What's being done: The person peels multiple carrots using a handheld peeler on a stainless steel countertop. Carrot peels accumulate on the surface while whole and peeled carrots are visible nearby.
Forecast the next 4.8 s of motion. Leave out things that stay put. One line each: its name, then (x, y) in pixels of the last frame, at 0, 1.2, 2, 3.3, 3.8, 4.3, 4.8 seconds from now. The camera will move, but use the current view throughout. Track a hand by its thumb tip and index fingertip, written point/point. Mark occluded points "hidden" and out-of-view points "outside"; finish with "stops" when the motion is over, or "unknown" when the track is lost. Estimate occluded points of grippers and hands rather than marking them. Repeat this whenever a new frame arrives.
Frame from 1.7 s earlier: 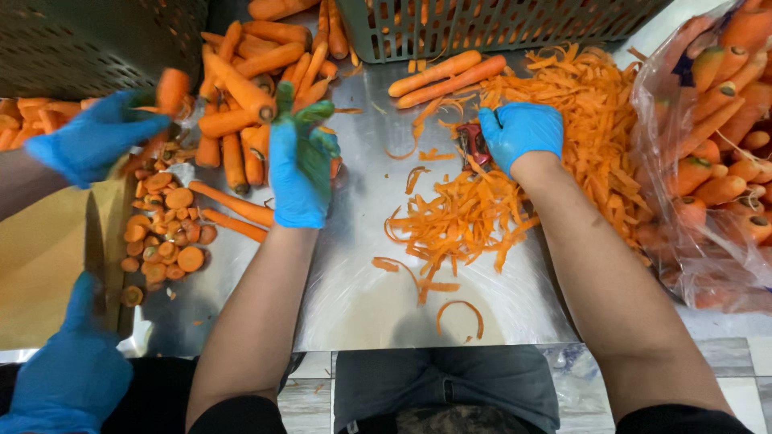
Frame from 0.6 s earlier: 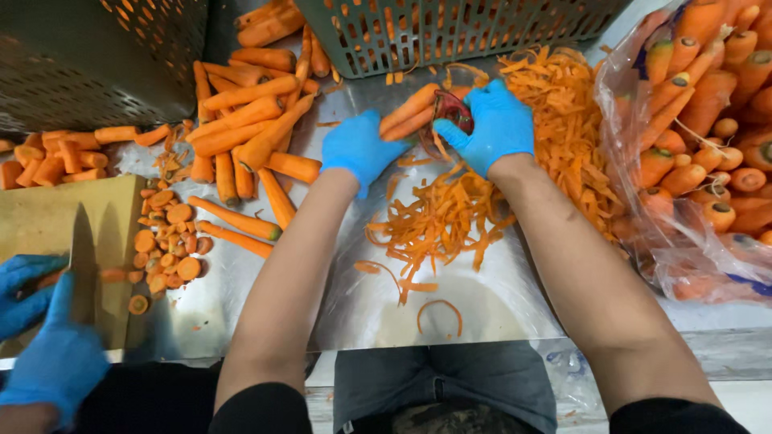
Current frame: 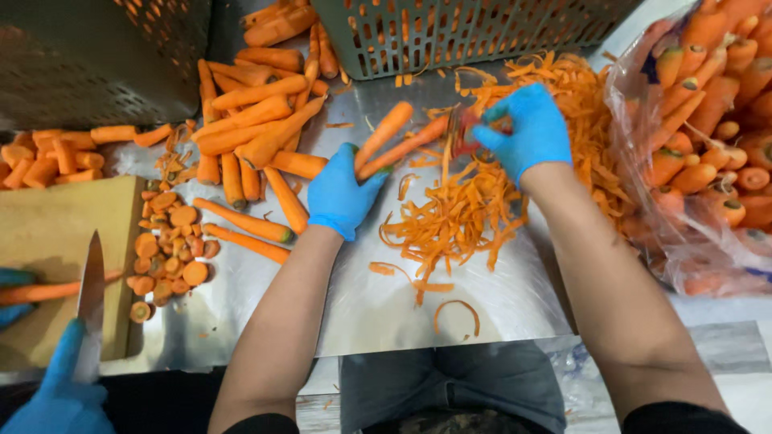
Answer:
red handheld peeler: (466, 130) (432, 233) (484, 153) (432, 194) (460, 171) (490, 145) (480, 155)
shorter light-orange carrot: (381, 135) (378, 132) (367, 122) (415, 205) (425, 191) (436, 179) (433, 177)
long reddish-orange carrot: (405, 147) (395, 131) (392, 127) (394, 136) stops
small heap of carrot peels: (456, 219) (455, 200) (530, 119) hidden hidden hidden hidden
left hand: (385, 173)/(357, 161) (386, 162)/(358, 160) (377, 156)/(353, 158) (422, 221)/(407, 208) (422, 217)/(399, 207) (415, 210)/(401, 192) (424, 198)/(407, 183)
right hand: (475, 137)/(492, 123) (448, 247)/(433, 254) (470, 120)/(451, 108) (446, 164)/(460, 173) (479, 145)/(492, 158) (510, 119)/(521, 134) (499, 119)/(517, 140)

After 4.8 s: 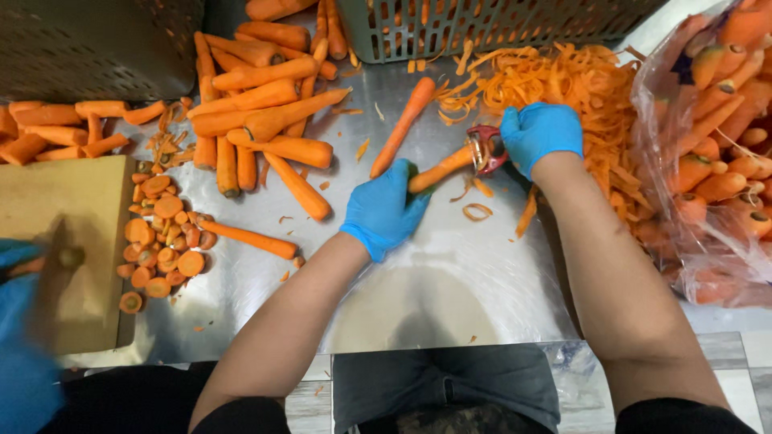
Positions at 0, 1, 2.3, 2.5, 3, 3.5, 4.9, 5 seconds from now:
red handheld peeler: (486, 148) (511, 132) (463, 156) (497, 133) (502, 132) (494, 139) (472, 165) (455, 189)
shorter light-orange carrot: (439, 170) (437, 169) (429, 170) (435, 170) (437, 169) (443, 168) (451, 183) (440, 197)
left hand: (430, 191)/(412, 175) (424, 194)/(399, 195) (421, 188)/(400, 196) (422, 192)/(403, 196) (421, 201)/(398, 188) (423, 197)/(406, 189) (412, 206)/(420, 201) (412, 217)/(423, 213)
right hand: (509, 112)/(525, 134) (533, 87)/(547, 116) (473, 124)/(490, 137) (513, 95)/(526, 121) (518, 94)/(532, 122) (508, 103)/(514, 129) (489, 140)/(505, 146) (466, 149)/(485, 157)

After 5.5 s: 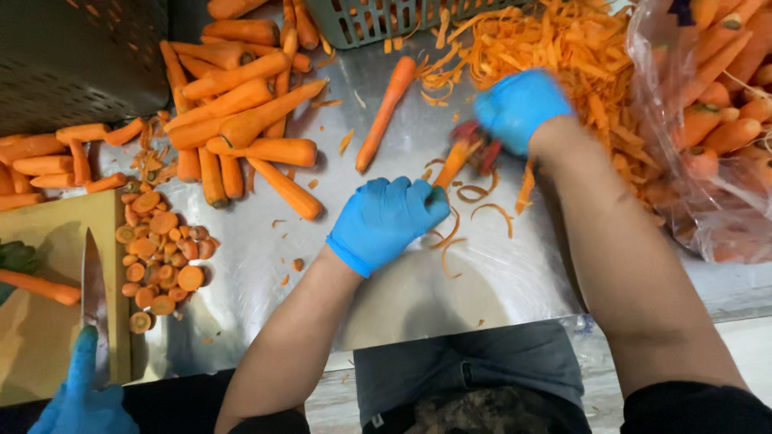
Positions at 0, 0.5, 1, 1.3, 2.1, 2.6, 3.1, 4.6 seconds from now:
red handheld peeler: (475, 145) (471, 128) (484, 107) (440, 167) (460, 131) (460, 125) (448, 136) (488, 116)
shorter light-orange carrot: (450, 168) (430, 154) (395, 143) (417, 159) (403, 152) (434, 152) (420, 158) (425, 164)
left hand: (418, 207)/(429, 201) (415, 188)/(398, 179) (386, 164)/(368, 154) (400, 174)/(408, 136) (392, 184)/(372, 171) (415, 184)/(402, 174) (402, 176)/(392, 186) (412, 188)/(393, 168)
right hand: (481, 120)/(497, 124) (485, 89)/(504, 110) (495, 64)/(517, 93) (439, 138)/(459, 147) (465, 95)/(495, 113) (474, 73)/(497, 91) (449, 96)/(475, 114) (506, 58)/(526, 87)

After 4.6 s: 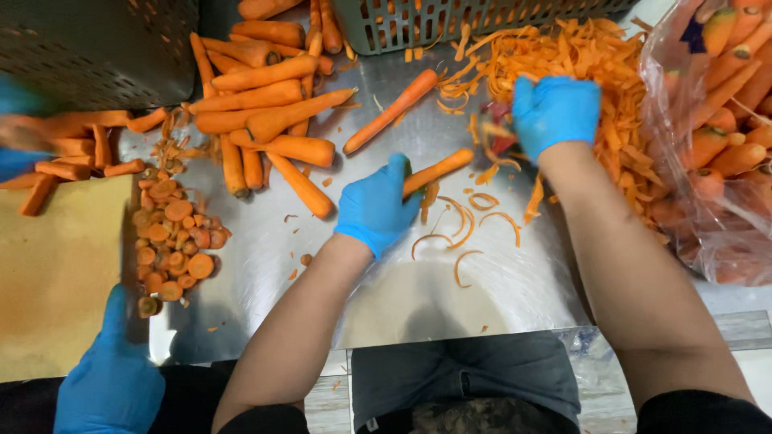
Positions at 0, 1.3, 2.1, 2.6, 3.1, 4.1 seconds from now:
red handheld peeler: (498, 130) (469, 151) (461, 168) (485, 139) (480, 141) (472, 148)
shorter light-orange carrot: (434, 172) (441, 177) (433, 183) (337, 103) (312, 129) (365, 139)
long reddish-orange carrot: (391, 111) (391, 111) (391, 111) (391, 111) (397, 108) (438, 172)
left hand: (420, 195)/(402, 174) (411, 198)/(409, 187) (424, 208)/(419, 192) (340, 144)/(313, 121) (352, 150)/(349, 133) (386, 164)/(376, 151)
right hand: (519, 76)/(537, 105) (471, 121)/(493, 135) (465, 127)/(489, 139) (496, 100)/(520, 123) (489, 101)/(515, 122) (483, 107)/(505, 127)

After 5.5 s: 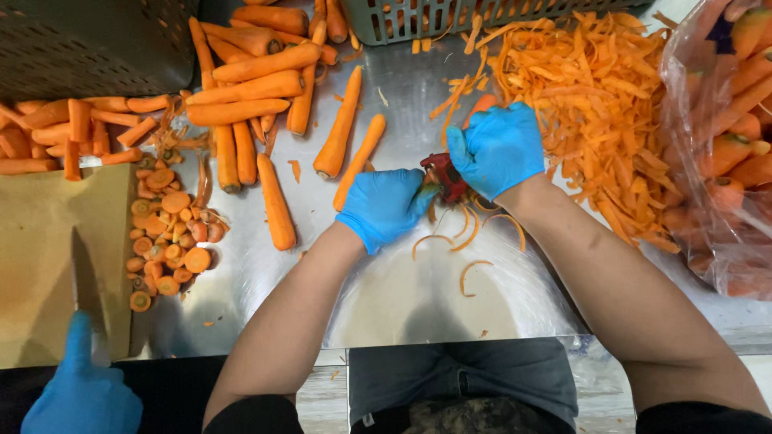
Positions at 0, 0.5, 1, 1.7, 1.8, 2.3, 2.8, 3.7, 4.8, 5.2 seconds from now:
red handheld peeler: (444, 176) (537, 104) (526, 105) (502, 124) (461, 164) (499, 116) (442, 160) (446, 170) (491, 123) (490, 124)
long reddish-orange carrot: (444, 171) (455, 158) (458, 156) (456, 166) (439, 183) (442, 136) (421, 171) (429, 179) (437, 150) (448, 153)
left hand: (435, 194)/(414, 196) (421, 201)/(400, 199) (423, 205)/(402, 197) (425, 208)/(402, 200) (428, 214)/(401, 205) (401, 172)/(396, 156) (419, 186)/(403, 173) (424, 195)/(406, 193) (416, 178)/(404, 163) (422, 190)/(403, 188)
right hand: (450, 133)/(477, 154) (563, 58)/(580, 90) (544, 63)/(567, 93) (524, 85)/(537, 108) (479, 121)/(499, 136) (516, 84)/(537, 112) (450, 122)/(475, 141) (455, 138)/(470, 142) (503, 82)/(524, 105) (500, 84)/(520, 102)

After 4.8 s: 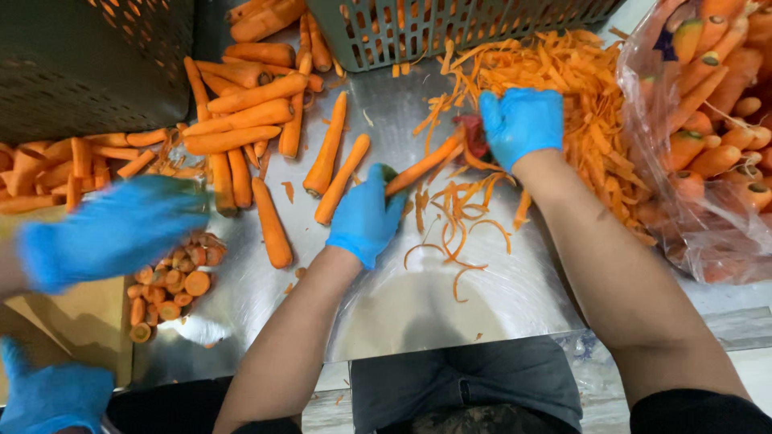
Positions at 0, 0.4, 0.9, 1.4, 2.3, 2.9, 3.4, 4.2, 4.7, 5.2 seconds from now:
red handheld peeler: (473, 136) (473, 137) (466, 150) (454, 155) (433, 183) (443, 163) (477, 143) (488, 133) (491, 139) (491, 130)
long reddish-orange carrot: (423, 165) (435, 167) (434, 175) (429, 178) (415, 186) (420, 185) (429, 178) (430, 170) (422, 173) (427, 149)
left hand: (405, 193)/(393, 179) (412, 204)/(393, 203) (412, 205)/(394, 210) (405, 195)/(400, 220) (409, 196)/(398, 224) (415, 210)/(396, 229) (419, 209)/(400, 213) (400, 202)/(382, 197) (404, 199)/(384, 197) (396, 190)/(388, 176)
right hand: (480, 98)/(502, 118) (479, 100)/(499, 116) (467, 124)/(490, 133) (463, 119)/(481, 140) (449, 149)/(465, 158) (448, 133)/(470, 143) (491, 100)/(514, 120) (502, 88)/(516, 112) (499, 105)/(524, 126) (502, 92)/(519, 115)

